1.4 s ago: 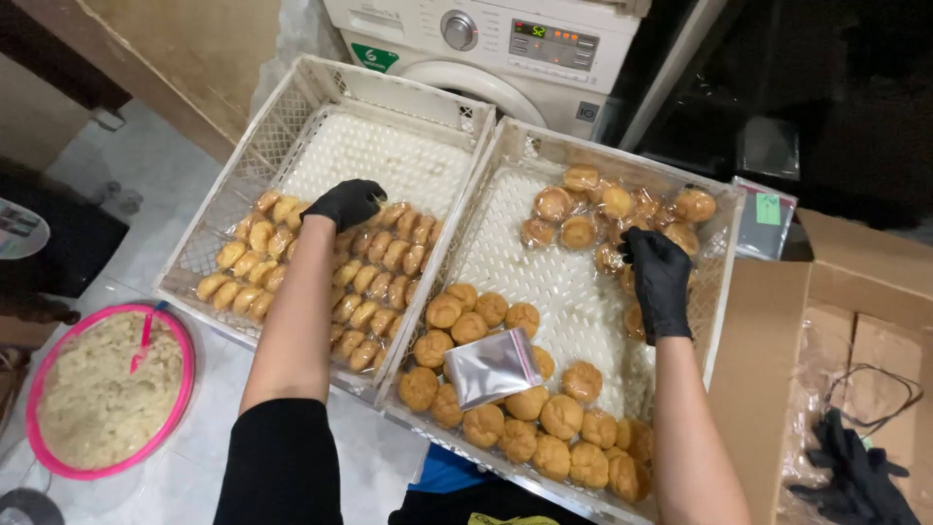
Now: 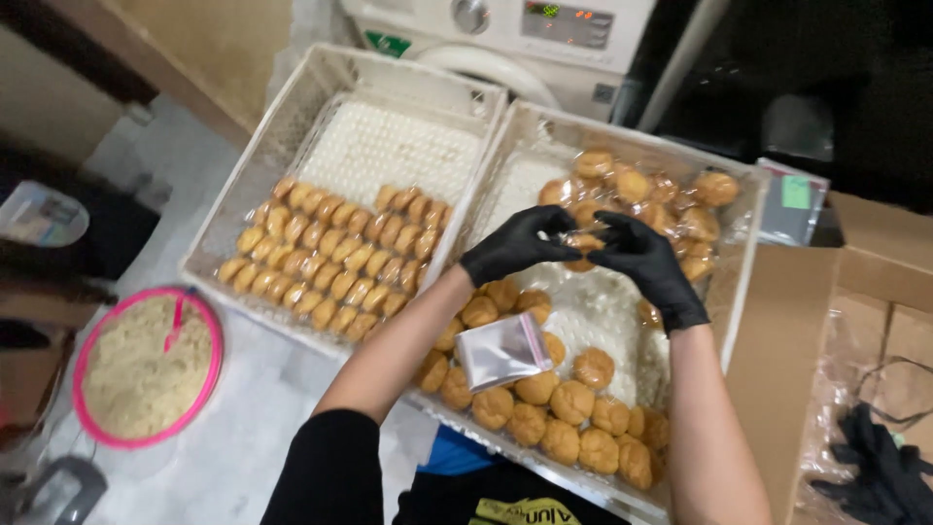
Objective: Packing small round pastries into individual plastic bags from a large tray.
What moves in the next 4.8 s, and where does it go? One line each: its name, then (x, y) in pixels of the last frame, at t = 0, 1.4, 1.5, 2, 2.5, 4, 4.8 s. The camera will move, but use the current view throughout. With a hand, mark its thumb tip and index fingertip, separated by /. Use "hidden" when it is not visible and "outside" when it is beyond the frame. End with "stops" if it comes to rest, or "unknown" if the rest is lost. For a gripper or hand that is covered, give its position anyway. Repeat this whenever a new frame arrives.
wrapped golden pastry: (583, 242) (376, 195) (378, 193) (381, 196) (368, 191) stops
wrapped golden pastry: (558, 194) (558, 194) (558, 194) (558, 194) (601, 170) (607, 207) (346, 138)
left hand: (583, 256)/(579, 225) (399, 197)/(422, 176) (400, 199)/(419, 184) (417, 199)/(419, 187) (611, 204)/(607, 145) (601, 207)/(587, 159) (362, 148)/(354, 109)
right hand: (588, 258)/(598, 214) (620, 223)/(613, 219) (620, 225)/(613, 221) (636, 216)/(627, 215) (689, 205)/(679, 211) (623, 227)/(639, 193) (626, 222)/(622, 216)

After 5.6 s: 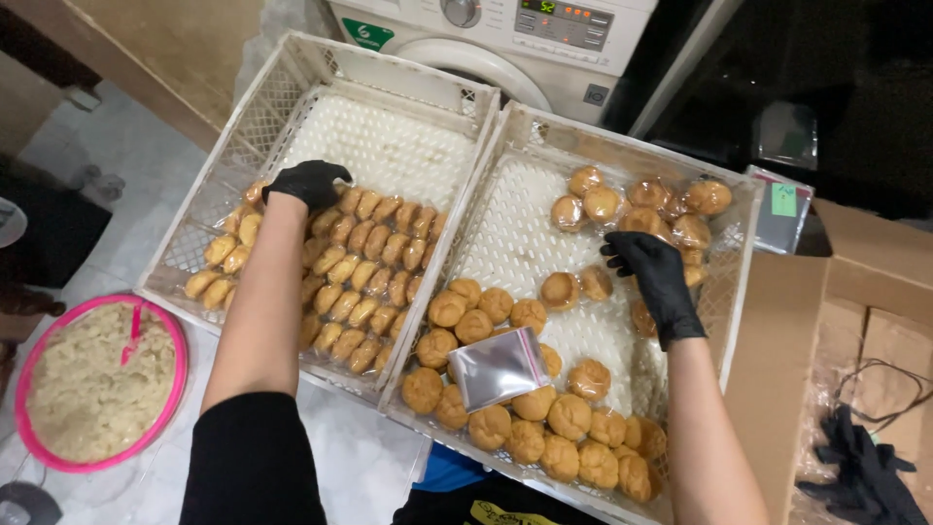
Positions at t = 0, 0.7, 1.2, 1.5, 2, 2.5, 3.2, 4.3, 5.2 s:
wrapped golden pastry: (560, 290) (560, 290) (559, 291) (554, 259) (506, 211) (320, 175) hidden hidden (297, 189)
wrapped golden pastry: (595, 283) (593, 286) (596, 276) (619, 240) (595, 257) (604, 252) (591, 250) (397, 138) (321, 169)
stack of clear plastic bags: (497, 369) (497, 369) (497, 369) (497, 369) (497, 369) (497, 369) (497, 369) (497, 369) (454, 355)
left hand: (332, 196)/(348, 182) (561, 295)/(567, 255) (564, 300)/(563, 270) (561, 263)/(568, 218) (525, 218)/(518, 162) (325, 186)/(326, 161) (350, 164)/(361, 127) (420, 148)/(414, 114) (301, 177)/(326, 163)
right hand: (617, 239)/(611, 236) (582, 266)/(596, 265) (582, 272)/(612, 250) (603, 261)/(625, 216) (580, 274)/(603, 224) (594, 258)/(619, 231) (596, 248)/(610, 227) (594, 263)/(579, 245) (399, 357)/(394, 351)

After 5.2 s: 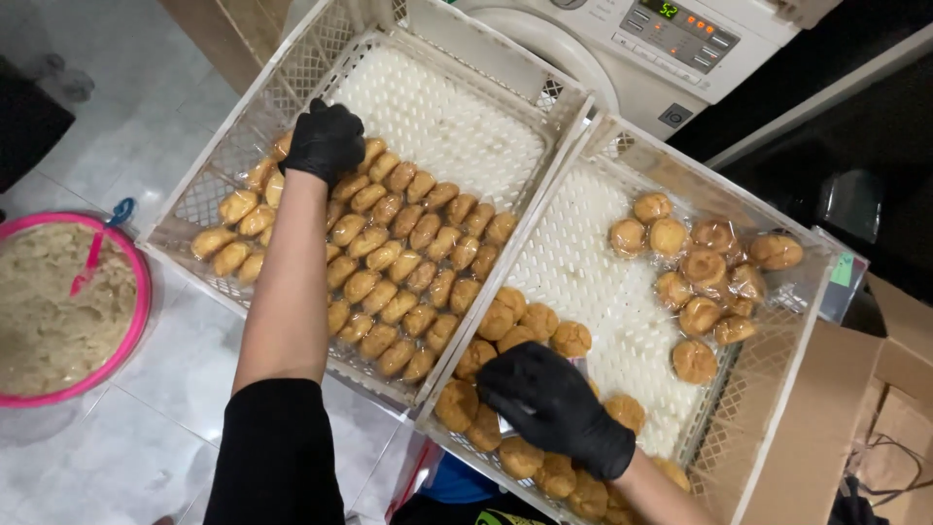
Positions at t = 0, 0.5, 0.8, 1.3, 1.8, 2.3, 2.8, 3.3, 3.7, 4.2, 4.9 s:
wrapped golden pastry: (398, 141) (352, 145) stops
wrapped golden pastry: (694, 360) (694, 360) (688, 353) (690, 359) (689, 378) (635, 437) (611, 423) (620, 413) (608, 418) (330, 93) (343, 127)
wrapped golden pastry: (733, 330) (733, 330) (733, 330) (711, 349) (689, 370) (666, 390) (695, 397) (652, 443) (656, 447) (677, 412) (685, 396)
left hand: (350, 140)/(380, 128) (347, 127)/(380, 106) (382, 92)/(397, 65) (620, 515)/(644, 513) (619, 482)/(643, 476) (652, 461)/(649, 387) (599, 424)/(612, 374) (583, 419)/(609, 364) (598, 418)/(602, 376) (335, 100)/(342, 74) (347, 123)/(340, 101)
right hand: (486, 393)/(476, 382) (608, 346)/(613, 331) (661, 371)/(696, 306) (671, 363)/(728, 331) (672, 388)/(688, 351) (649, 414)/(662, 362) (704, 402)/(706, 358) (637, 418)/(637, 387) (631, 442)/(632, 406) (672, 419)/(687, 367) (666, 412)/(677, 370)

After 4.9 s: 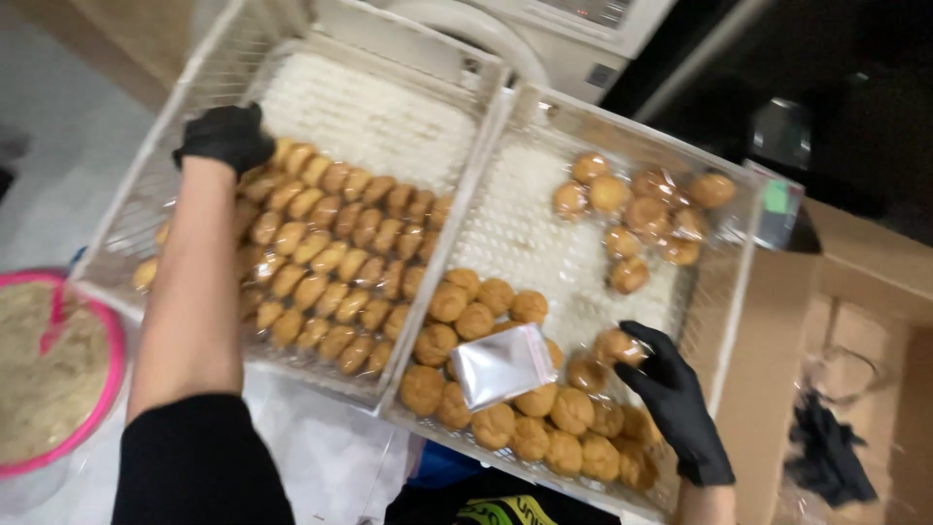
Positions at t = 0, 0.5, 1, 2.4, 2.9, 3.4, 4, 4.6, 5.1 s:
wrapped golden pastry: (621, 347) (623, 348) (613, 387) hidden (230, 139) stops
wrapped golden pastry: hidden (605, 199) (605, 199) (605, 199) (605, 199) (605, 199) (605, 199) (589, 200) (575, 201)
left hand: (266, 139)/(258, 117) (595, 377)/(610, 302) (599, 388)/(611, 368) (258, 133)/(252, 88) (605, 436)/(612, 421) (586, 445)/(581, 412) (582, 429)/(600, 408) (604, 432)/(598, 427) (576, 342)/(574, 314)
right hand: (619, 367)/(625, 325) (616, 379)/(662, 340) (641, 387)/(635, 365) (631, 368)/(617, 398) (659, 401)/(644, 354) (551, 421)/(542, 405) (617, 280)/(626, 252) (593, 228)/(559, 181) (577, 232)/(571, 176)

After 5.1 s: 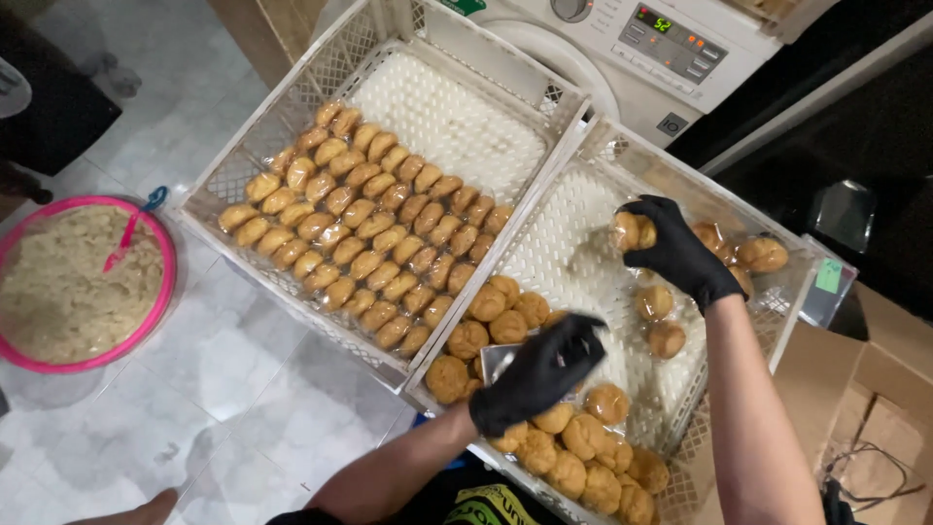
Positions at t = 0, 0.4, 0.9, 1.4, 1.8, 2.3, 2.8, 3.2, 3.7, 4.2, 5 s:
wrapped golden pastry: (625, 230) (597, 227) (503, 130) (513, 165) (519, 187) (522, 190) hidden hidden hidden (523, 194) (523, 194)
wrapped golden pastry: (644, 232) (625, 234) (667, 240) (657, 230) (613, 184) (558, 148) (535, 160) (520, 169) (503, 178) hidden hidden
left hand: (604, 354)/(607, 328) (608, 242)/(575, 207) (508, 140)/(504, 85) (524, 181)/(527, 165) (519, 188)/(515, 180) (519, 195)/(513, 186) (493, 178)/(483, 130) (489, 174)/(489, 150) (506, 186)/(497, 159) (510, 183)/(500, 182) (522, 172)/(512, 149)
right hand: (622, 260)/(626, 206) (596, 265)/(600, 202) (632, 258)/(657, 210) (662, 201)/(652, 197) (610, 160)/(607, 162) (545, 162)/(562, 138) (491, 180)/(483, 169) (492, 172)/(492, 170) (497, 181)/(494, 154) (516, 141)/(513, 132) (589, 196)/(614, 190)

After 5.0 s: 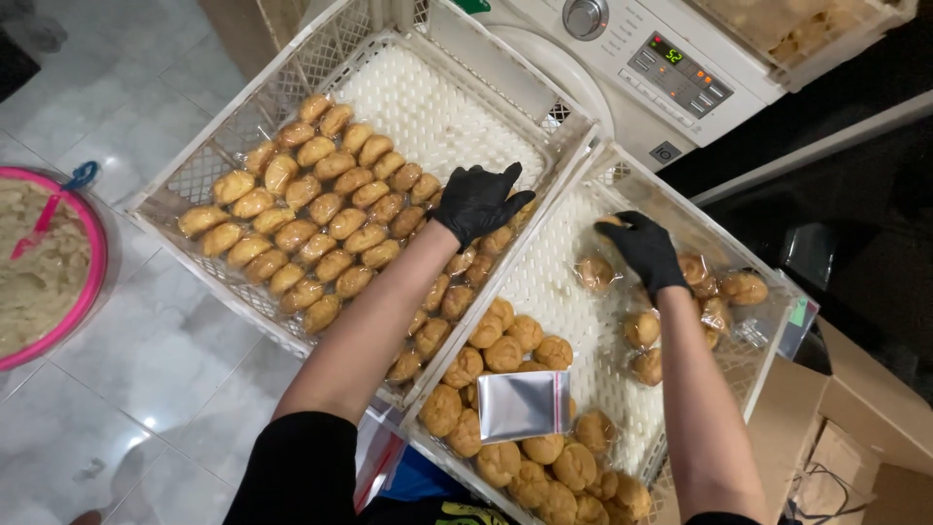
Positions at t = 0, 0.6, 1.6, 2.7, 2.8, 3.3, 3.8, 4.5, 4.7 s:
wrapped golden pastry: (593, 273) (587, 250) (476, 133) hidden hidden hidden hidden hidden hidden
wrapped golden pastry: (611, 225) (609, 242) (508, 163) (490, 181) (484, 183) (490, 198) (490, 198) hidden hidden
left hand: (531, 197)/(518, 170) (556, 187)/(562, 165) (466, 112)/(449, 97) (483, 181)/(482, 169) (481, 188)/(476, 170) (476, 197)/(481, 180) (487, 178)/(504, 131) (523, 176)/(544, 142) (526, 177)/(549, 144)
right hand: (593, 225)/(614, 218) (589, 253)/(601, 218) (503, 182)/(498, 152) (471, 201)/(487, 173) (480, 198)/(497, 178) (623, 237)/(635, 235) (707, 286)/(777, 291) (666, 307)/(719, 274) (664, 316)/(702, 282)

